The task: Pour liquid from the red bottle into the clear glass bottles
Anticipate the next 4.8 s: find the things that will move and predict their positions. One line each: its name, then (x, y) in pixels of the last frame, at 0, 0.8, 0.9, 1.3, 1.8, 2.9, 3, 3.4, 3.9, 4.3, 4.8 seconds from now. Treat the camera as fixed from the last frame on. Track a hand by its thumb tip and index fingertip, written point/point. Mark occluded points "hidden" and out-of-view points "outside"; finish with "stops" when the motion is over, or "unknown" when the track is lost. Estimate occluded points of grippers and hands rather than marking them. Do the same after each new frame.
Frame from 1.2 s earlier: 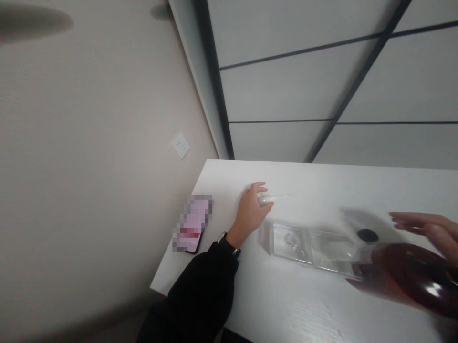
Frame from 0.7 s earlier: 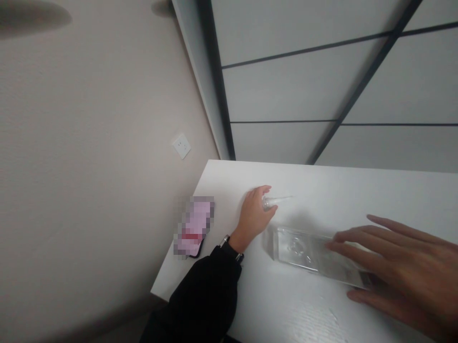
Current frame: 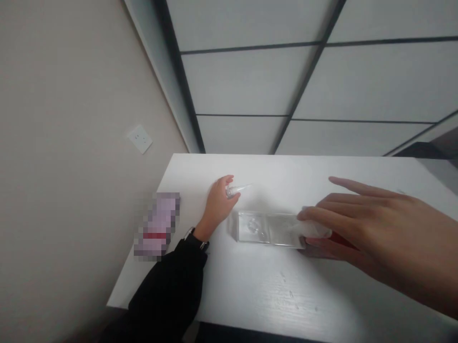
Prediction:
clear square glass bottle: (250, 227) (250, 227) (250, 227) (250, 227) (250, 227) (250, 230) (249, 234) (248, 257) (249, 257) (250, 285) (264, 294)
round dark red bottle: (326, 246) (326, 246) (326, 246) (326, 246) (326, 246) (326, 246) (326, 246) (326, 246) (348, 246) (317, 295) (303, 287)
white spray pump with tube: (312, 229) (320, 222) (321, 224) (336, 191) (275, 185) hidden hidden hidden hidden hidden hidden
left hand: (235, 194)/(233, 178) (236, 193)/(233, 178) (236, 193)/(234, 178) (235, 195)/(235, 178) (236, 190)/(233, 176) (252, 245)/(246, 213) (251, 249)/(244, 217) (251, 275)/(244, 235) (251, 276)/(238, 238) (253, 311)/(239, 256) (263, 323)/(256, 253)
right hand: (311, 229)/(307, 233) (324, 229)/(326, 228) (324, 229)/(324, 227) (334, 198)/(326, 190) (276, 194)/(270, 188) (400, 259)/(371, 253) (403, 261)/(373, 257) (384, 263)/(359, 247) (338, 258)/(354, 217) (315, 323)/(317, 256) (305, 324)/(301, 258)

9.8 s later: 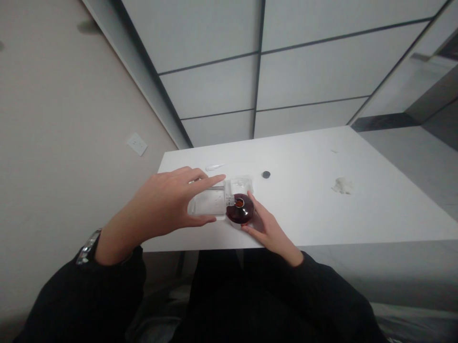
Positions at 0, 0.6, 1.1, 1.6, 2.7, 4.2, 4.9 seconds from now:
clear square glass bottle: (210, 201) (211, 201) (211, 200) (212, 199) (214, 197) (215, 197) (219, 197)

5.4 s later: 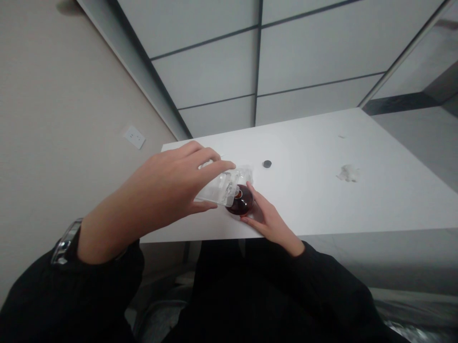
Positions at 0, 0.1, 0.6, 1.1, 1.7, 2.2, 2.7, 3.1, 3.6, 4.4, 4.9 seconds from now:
clear square glass bottle: (218, 188) (218, 187) (219, 188) (221, 188) (227, 188) (234, 189) (237, 191) (240, 192) (245, 195) (250, 196) (244, 195)
round dark red bottle: (240, 200) (240, 200) (240, 200) (240, 200) (242, 201) (242, 204) (244, 205) (246, 206) stops
left hand: (212, 197)/(229, 170) (212, 198)/(230, 171) (210, 198)/(231, 172) (210, 196)/(232, 173) (212, 197)/(237, 175) (222, 198)/(243, 179) (222, 200)/(245, 182) (231, 199)/(248, 185) (238, 201)/(251, 188) (259, 205)/(254, 197) (250, 206)/(247, 188)

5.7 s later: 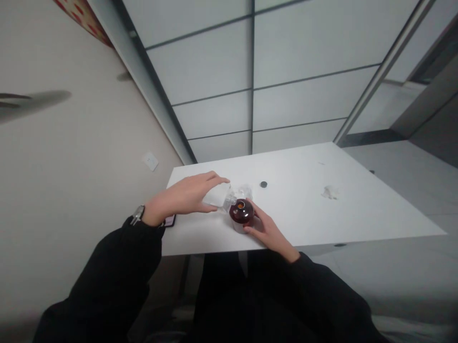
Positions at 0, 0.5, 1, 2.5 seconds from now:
clear square glass bottle: (243, 192) (243, 192) (243, 192) (273, 205)
round dark red bottle: (241, 214) (242, 216) (242, 212) (250, 221)
left hand: (215, 209)/(227, 184) (216, 208)/(209, 193) (237, 226)/(225, 201) (249, 233)/(241, 206)
right hand: (242, 228)/(244, 199) (241, 229)/(244, 200) (260, 204)/(259, 188) (271, 215)/(266, 182)

